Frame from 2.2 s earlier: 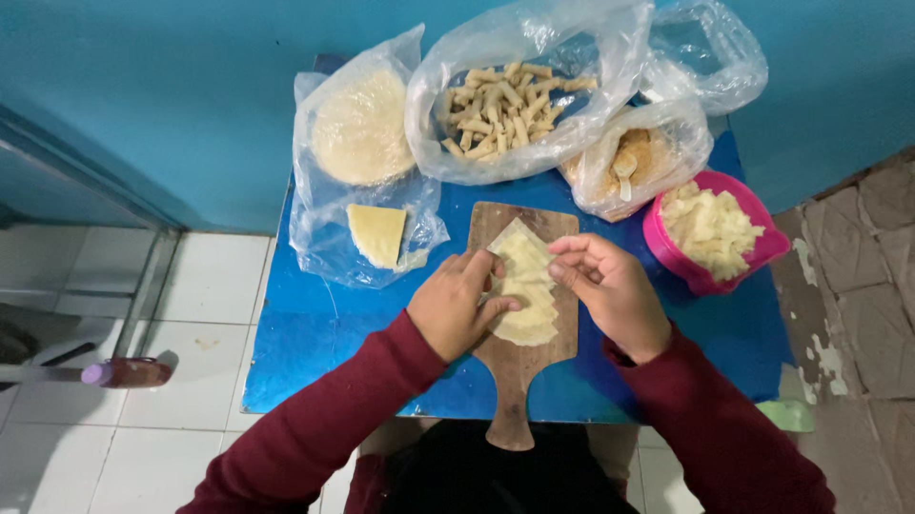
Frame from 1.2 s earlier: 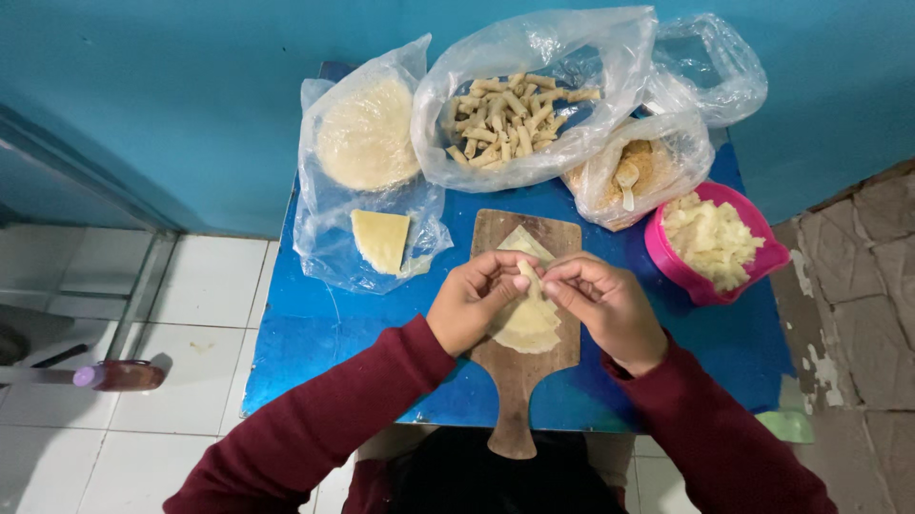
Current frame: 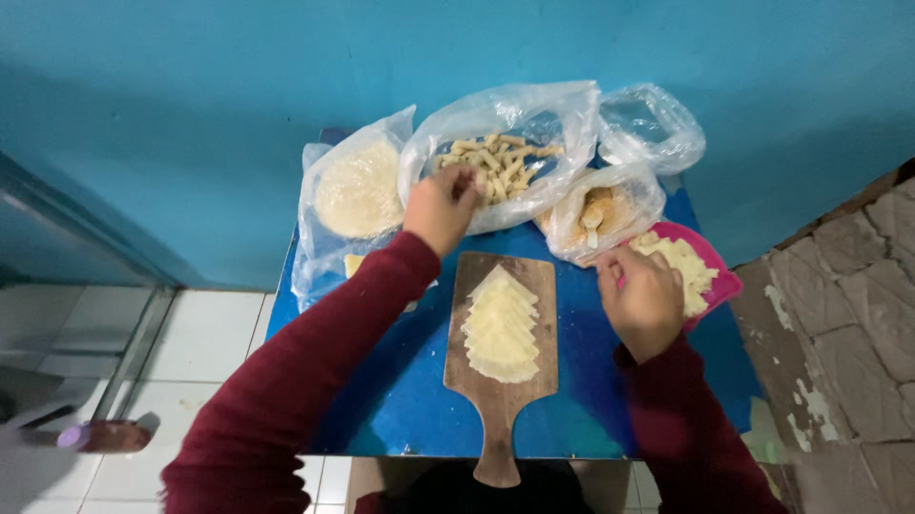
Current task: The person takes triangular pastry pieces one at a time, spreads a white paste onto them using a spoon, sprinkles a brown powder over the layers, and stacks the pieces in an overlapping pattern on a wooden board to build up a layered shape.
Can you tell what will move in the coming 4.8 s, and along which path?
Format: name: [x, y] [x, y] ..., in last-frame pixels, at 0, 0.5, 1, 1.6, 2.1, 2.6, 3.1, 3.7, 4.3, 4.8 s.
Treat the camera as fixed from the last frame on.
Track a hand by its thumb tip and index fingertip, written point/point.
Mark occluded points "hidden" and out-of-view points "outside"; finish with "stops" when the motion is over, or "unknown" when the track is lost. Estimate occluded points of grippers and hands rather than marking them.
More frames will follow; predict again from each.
white plastic spoon: [592, 226] [596, 233] [636, 216] [624, 219] [625, 223] [626, 215] [622, 217] [624, 219] [595, 296] [554, 355]
left hand: [487, 176]/[482, 153] [497, 326]/[502, 295] [494, 347]/[497, 331] [495, 351]/[488, 333] [493, 351]/[484, 334] [492, 350]/[483, 331] [491, 350]/[482, 327] [491, 350]/[482, 331] [496, 353]/[483, 345] [497, 363]/[488, 349]
right hand: [600, 266]/[601, 264] [590, 248]/[601, 228] [652, 208]/[660, 202] [647, 206]/[638, 208] [650, 216]/[639, 216] [649, 212]/[640, 210] [650, 209]/[640, 207] [658, 211]/[648, 208] [652, 289]/[631, 306] [597, 363]/[591, 354]

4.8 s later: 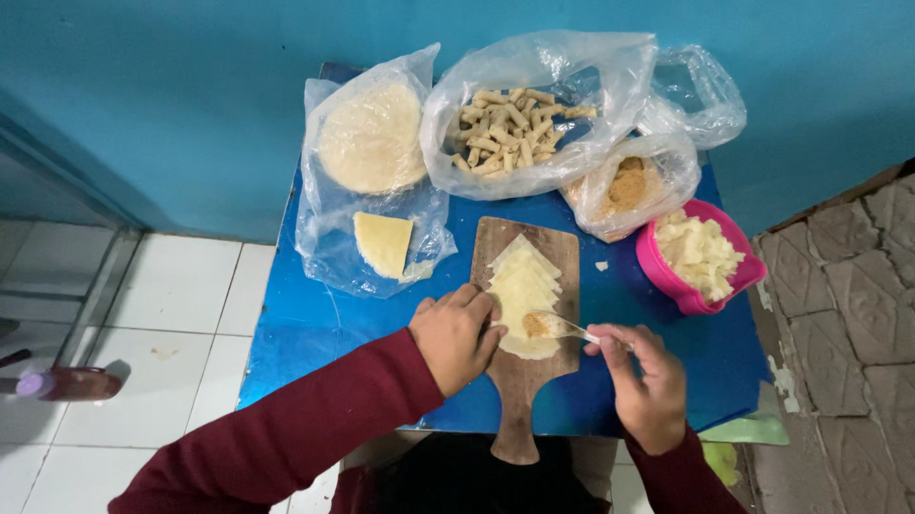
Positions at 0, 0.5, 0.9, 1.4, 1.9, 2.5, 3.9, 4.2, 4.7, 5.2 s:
white plastic spoon: [563, 328] [560, 331] [617, 276] [645, 201] stops
small lump of white paste: [602, 266] [602, 266] [602, 266] [602, 266] [575, 289] [542, 319] hidden hidden hidden hidden
left hand: [501, 332]/[492, 318] [505, 334]/[503, 326] [507, 333]/[507, 318] [506, 333]/[513, 315] [509, 333]/[519, 309] [511, 336]/[525, 318] [512, 345]/[531, 323] [506, 351]/[519, 345] [497, 353]/[518, 341] [510, 332]/[512, 324]
right hand: [603, 338]/[596, 327] [598, 357]/[591, 344] [676, 293]/[659, 285] [620, 260]/[622, 251] [573, 315]/[580, 307] [558, 342]/[549, 324] [553, 350]/[561, 329] [542, 348]/[549, 328] [536, 344]/[536, 335] [532, 334]/[537, 331]

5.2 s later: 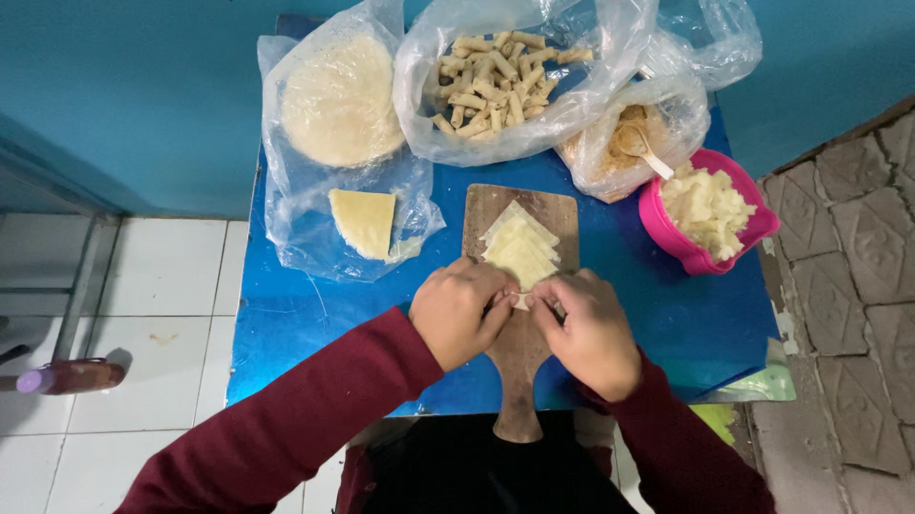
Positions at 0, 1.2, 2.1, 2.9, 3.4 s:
left hand: [508, 302]/[510, 293] [513, 327]/[515, 306] [510, 301]/[517, 298] [501, 311]/[513, 296] [510, 306]/[513, 294]
right hand: [531, 302]/[535, 298] [528, 328]/[538, 307] [540, 306]/[533, 295] [535, 316]/[534, 297] [531, 311]/[535, 295]

